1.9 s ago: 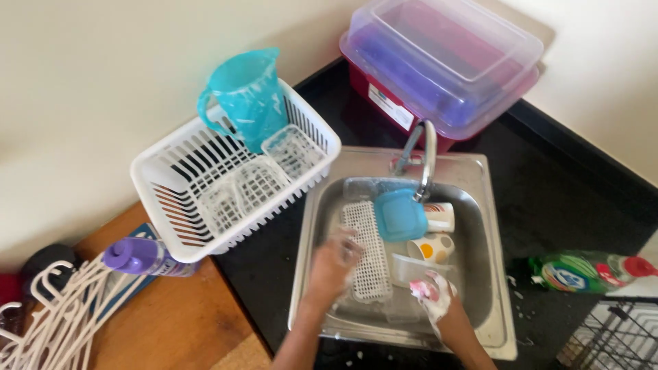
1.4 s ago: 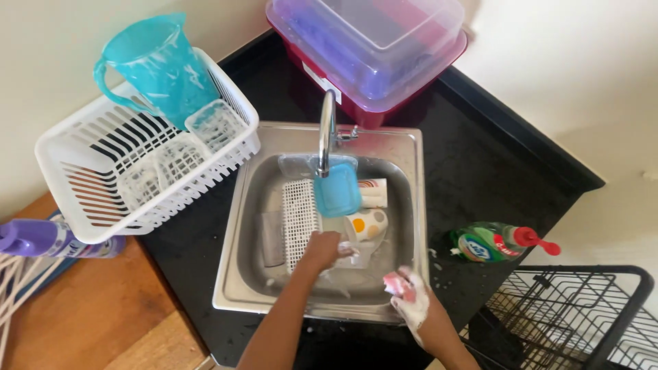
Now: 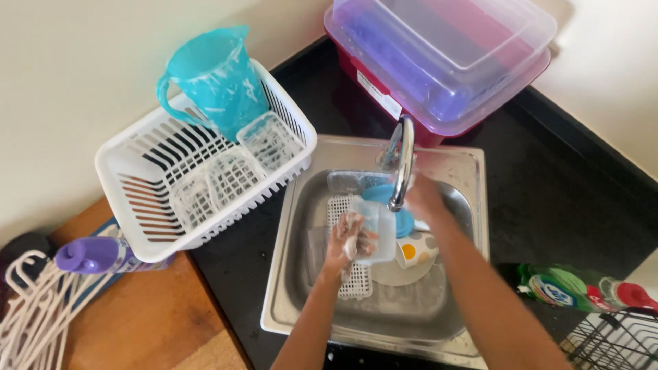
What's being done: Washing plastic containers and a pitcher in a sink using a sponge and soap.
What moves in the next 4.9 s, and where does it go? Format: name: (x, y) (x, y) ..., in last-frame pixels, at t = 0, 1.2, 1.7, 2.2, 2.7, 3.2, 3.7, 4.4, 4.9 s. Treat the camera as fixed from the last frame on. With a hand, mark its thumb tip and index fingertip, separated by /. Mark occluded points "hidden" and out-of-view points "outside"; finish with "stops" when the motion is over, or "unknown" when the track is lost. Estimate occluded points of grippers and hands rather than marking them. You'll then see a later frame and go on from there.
small translucent plastic container: (372, 231) (365, 229) (390, 230) (392, 216) (397, 239) (371, 226) (381, 236) (384, 251) (356, 214)
left hand: (356, 245)/(357, 216) (336, 199)/(343, 200) (378, 214)/(361, 192) (374, 203)/(365, 197) (364, 212)/(377, 211) (368, 215)/(357, 198) (392, 239)/(381, 205) (360, 223)/(384, 227) (350, 215)/(341, 187)
right hand: (395, 183)/(394, 179) (363, 197)/(374, 210) (388, 198)/(372, 206) (370, 249)/(373, 237) (374, 228)/(375, 234) (378, 243)/(372, 240) (398, 207)/(380, 214) (386, 213)/(388, 219) (362, 205)/(369, 190)

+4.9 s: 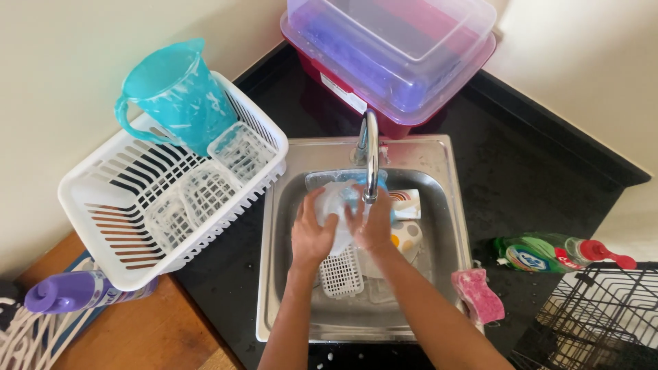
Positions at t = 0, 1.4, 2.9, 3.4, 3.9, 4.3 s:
pink sponge: (479, 295) (479, 295) hidden (454, 300) (368, 351) (425, 351)
small translucent plastic container: (338, 214) (359, 240) (333, 234) (307, 244) (387, 303) (417, 309)
left hand: (332, 214)/(320, 188) (340, 216)/(357, 217) (339, 265)/(349, 233) (284, 238)/(271, 230) (352, 284)/(356, 270) (382, 302)/(378, 286)
right hand: (344, 204)/(348, 189) (337, 238)/(357, 208) (386, 137)/(376, 146) (435, 306)/(443, 277) (363, 319)/(363, 296) (413, 326)/(418, 314)

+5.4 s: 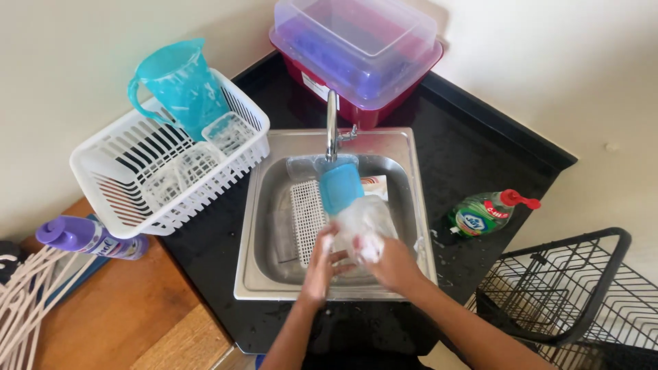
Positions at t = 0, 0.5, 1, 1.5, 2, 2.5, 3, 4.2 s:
pink sponge: (366, 246) (365, 245) (358, 273) (352, 261) (353, 288) (344, 268) (339, 257) (397, 228)
small translucent plastic container: (364, 230) (377, 237) (362, 241) (371, 238) (357, 250) (356, 242) (354, 248) (390, 225)
left hand: (324, 235)/(333, 223) (352, 247)/(346, 229) (328, 222)/(355, 233) (342, 242)/(334, 226) (343, 235)/(332, 212) (334, 238)/(328, 222) (317, 236)/(342, 236) (398, 249)/(379, 223)
right hand: (358, 248)/(364, 239) (358, 239)/(348, 228) (346, 271)/(355, 260) (346, 279)/(341, 240) (357, 293)/(351, 283) (343, 239)/(334, 241) (337, 273)/(337, 268) (397, 210)/(389, 209)

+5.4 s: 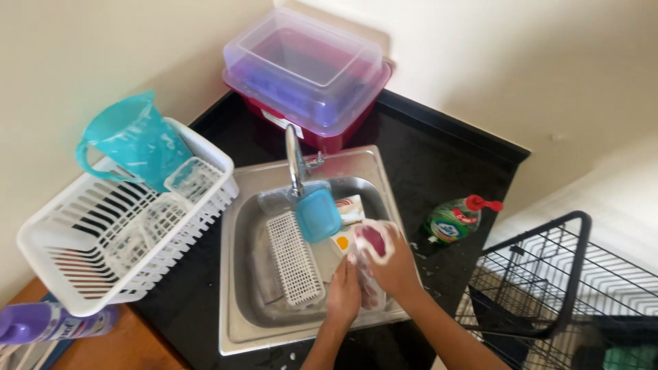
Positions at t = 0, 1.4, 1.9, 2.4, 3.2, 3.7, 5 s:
pink sponge: (374, 242) (357, 233) (421, 247) (400, 276) (370, 230) (340, 269) (215, 169)
small translucent plastic container: (368, 269) (355, 268) (391, 275) (338, 263) (342, 267) (351, 287) (228, 196)
left hand: (351, 257)/(366, 266) (336, 267)/(341, 269) (379, 273)/(395, 283) (310, 271)/(327, 267) (305, 269)/(311, 255) (306, 260)/(338, 242) (197, 200)/(173, 187)
right hand: (363, 247)/(366, 222) (352, 255)/(338, 234) (383, 240)/(379, 236) (373, 252)/(367, 240) (342, 243)/(359, 221) (334, 268)/(333, 251) (251, 182)/(258, 160)

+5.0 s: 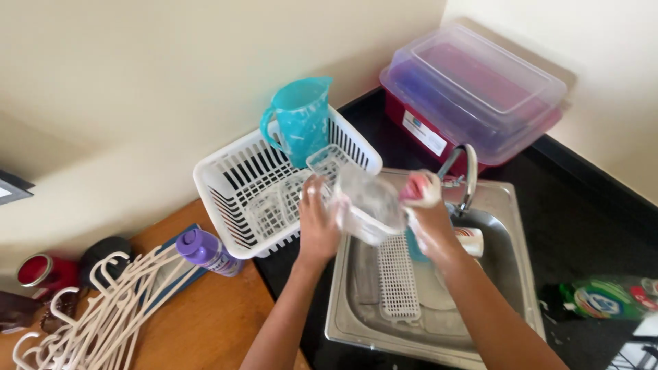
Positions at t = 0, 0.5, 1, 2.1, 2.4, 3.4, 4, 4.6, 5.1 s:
pink sponge: (415, 189) (380, 160) (455, 285) (586, 299) stops
small translucent plastic container: (367, 205) (309, 172) (332, 171) stops
clear rectangular plastic lid: hidden hidden hidden (475, 307) (475, 307) (450, 254) (446, 259) (436, 260) (446, 245)
left hand: (351, 206)/(331, 187) (325, 180)/(301, 161) (397, 243)/(392, 232) (465, 311)/(446, 280) (451, 291)/(434, 263) (434, 252)/(431, 245) (414, 251)/(420, 244) (427, 245)/(418, 226) (410, 227)/(413, 220)
right hand: (401, 199)/(412, 177) (375, 172)/(382, 155) (456, 292)/(448, 275) (527, 312)/(523, 291) (445, 221)/(447, 196) (454, 188)/(460, 168) (429, 262)/(433, 236) (434, 233)/(424, 234) (435, 243)/(437, 227)

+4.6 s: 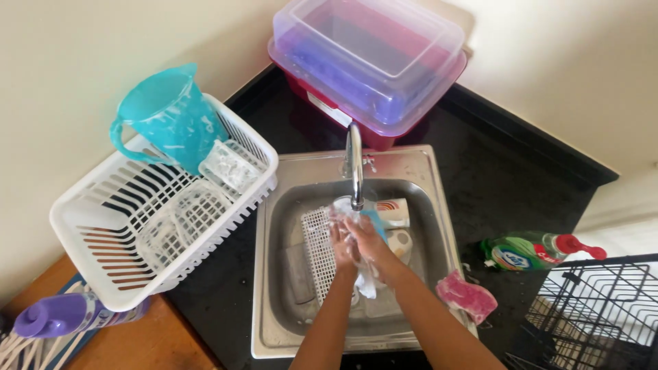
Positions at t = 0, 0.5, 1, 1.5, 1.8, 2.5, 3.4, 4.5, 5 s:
clear rectangular plastic lid: (356, 247) (363, 231) (374, 249) (379, 252) (364, 254) (366, 235) (385, 250) (389, 255) (344, 251)
chrome tap handle: (369, 162) (369, 162) (369, 162) (369, 162) (369, 162) (369, 162) (369, 162) (369, 162) (383, 164)
left hand: (349, 230)/(340, 210) (326, 216)/(333, 205) (332, 214)/(353, 212) (345, 225)/(344, 214) (343, 223)/(348, 216) (339, 228)/(339, 221) (356, 235)/(349, 223) (360, 231)/(378, 206) (327, 255)/(328, 234)
right hand: (348, 220)/(344, 219) (350, 231)/(354, 212) (352, 273)/(345, 247) (388, 218)/(396, 195) (361, 212)/(367, 208) (344, 222)/(346, 217) (387, 237)/(384, 230) (383, 224)/(387, 217) (383, 141)/(373, 154)

